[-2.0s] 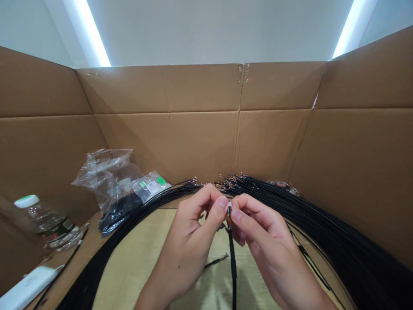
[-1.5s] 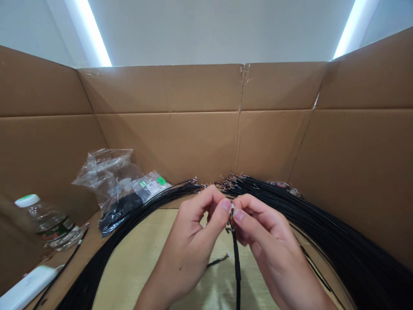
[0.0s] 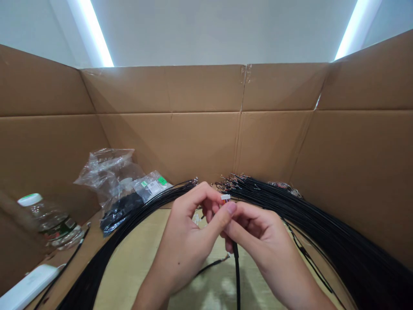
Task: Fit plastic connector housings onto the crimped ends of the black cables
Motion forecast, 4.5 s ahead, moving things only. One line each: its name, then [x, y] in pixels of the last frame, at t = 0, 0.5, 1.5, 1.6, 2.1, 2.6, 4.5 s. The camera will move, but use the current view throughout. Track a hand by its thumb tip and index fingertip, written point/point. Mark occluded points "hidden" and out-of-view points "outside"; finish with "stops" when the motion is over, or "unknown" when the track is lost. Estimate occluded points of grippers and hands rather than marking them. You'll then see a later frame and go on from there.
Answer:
black cable with crimped ends: [237, 276] [228, 275] [270, 264] [256, 266] [185, 259] [188, 284] [174, 290]
white plastic connector housing: [225, 197] [193, 179] [248, 132] [231, 124] [74, 122] [139, 93] hidden
left hand: [231, 203]/[225, 214] [207, 181]/[201, 196] [275, 258]/[266, 267] [259, 221]/[256, 232] [145, 170]/[150, 171] [172, 157]/[180, 158] [108, 245]/[104, 246]
right hand: [215, 213]/[214, 228] [203, 241]/[209, 266] [255, 175]/[243, 178] [248, 181]/[234, 186] [214, 254]/[212, 262] [191, 237]/[188, 230] [214, 281]/[210, 300]

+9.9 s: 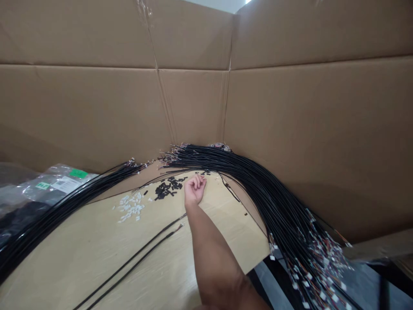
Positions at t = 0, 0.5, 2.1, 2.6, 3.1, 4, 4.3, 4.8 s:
black cable with crimped ends: hidden hidden hidden [173, 163] [115, 149] [152, 157] [145, 158] [147, 159]
right hand: [166, 211]/[163, 213] [168, 218]/[167, 217] [173, 166]/[176, 163] [163, 161]/[166, 163] [127, 163]/[125, 160] [166, 107]/[161, 107] [154, 110]/[147, 112] [162, 104]/[152, 115]

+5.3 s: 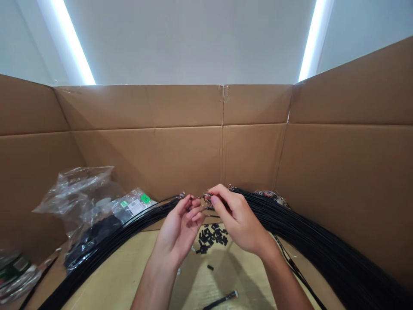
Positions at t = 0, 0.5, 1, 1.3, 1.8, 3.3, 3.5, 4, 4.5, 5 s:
black cable with crimped ends: [223, 202] [206, 205] [213, 204] [218, 212] [216, 211] [225, 208] stops
small black plastic sleeve: [192, 201] [198, 204] [205, 203] hidden hidden [202, 203] [202, 201] [202, 200] [203, 209] [204, 204]
left hand: [192, 195]/[194, 201] [202, 199]/[204, 202] [210, 206]/[211, 201] [212, 213]/[214, 214] [203, 203]/[203, 209] [206, 207]/[201, 202] [205, 206]/[200, 201] [205, 206]/[200, 201] [204, 208]/[205, 207] [205, 207]/[203, 201]
right hand: [211, 196]/[207, 205] [206, 199]/[203, 215] [206, 201]/[208, 217] [208, 210]/[214, 232] [203, 211]/[200, 221] [211, 202]/[210, 215] [210, 203]/[210, 215] [211, 205]/[208, 218] [208, 207]/[207, 221] [211, 207]/[211, 222]

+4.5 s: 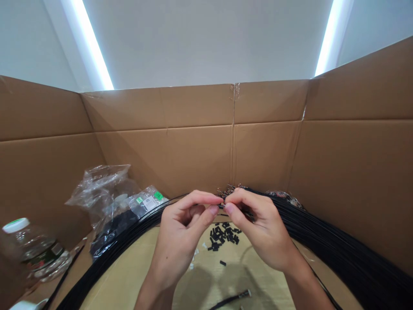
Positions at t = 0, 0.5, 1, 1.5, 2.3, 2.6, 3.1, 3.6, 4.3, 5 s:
black cable with crimped ends: [241, 206] [242, 207] [240, 209] [232, 208] [223, 219] [220, 219] [238, 205] [240, 206] [237, 205] [235, 208]
small black plastic sleeve: [219, 205] [220, 200] [220, 209] [214, 203] [205, 219] [203, 219] [220, 200] [220, 200] [222, 200] [217, 202]
left hand: [221, 204]/[222, 204] [222, 204]/[219, 198] [219, 209]/[226, 206] [214, 204]/[219, 202] [187, 197]/[195, 199] [184, 194]/[198, 188] [216, 196]/[223, 190] [218, 196]/[218, 196] [227, 206]/[221, 195] [213, 195]/[212, 192]
right hand: [224, 203]/[224, 218] [227, 203]/[228, 218] [224, 208]/[223, 219] [220, 205]/[212, 202] [208, 216]/[203, 224] [204, 218]/[198, 225] [222, 200]/[215, 204] [224, 202]/[216, 205] [225, 201]/[217, 204] [220, 205]/[216, 213]

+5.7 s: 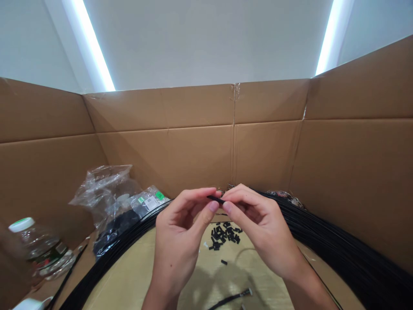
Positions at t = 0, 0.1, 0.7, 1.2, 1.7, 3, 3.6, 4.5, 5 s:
black cable with crimped ends: [236, 207] [236, 207] [223, 204] [222, 203] [225, 204] [224, 205] [225, 204] [227, 210] [230, 209]
right hand: [222, 203]/[218, 212] [221, 203]/[218, 212] [221, 209]/[217, 190] [218, 212]/[223, 200] [221, 209]/[226, 202] [222, 209]/[223, 206] [222, 209]/[223, 204] [226, 214]/[229, 203] [224, 208]/[232, 214]

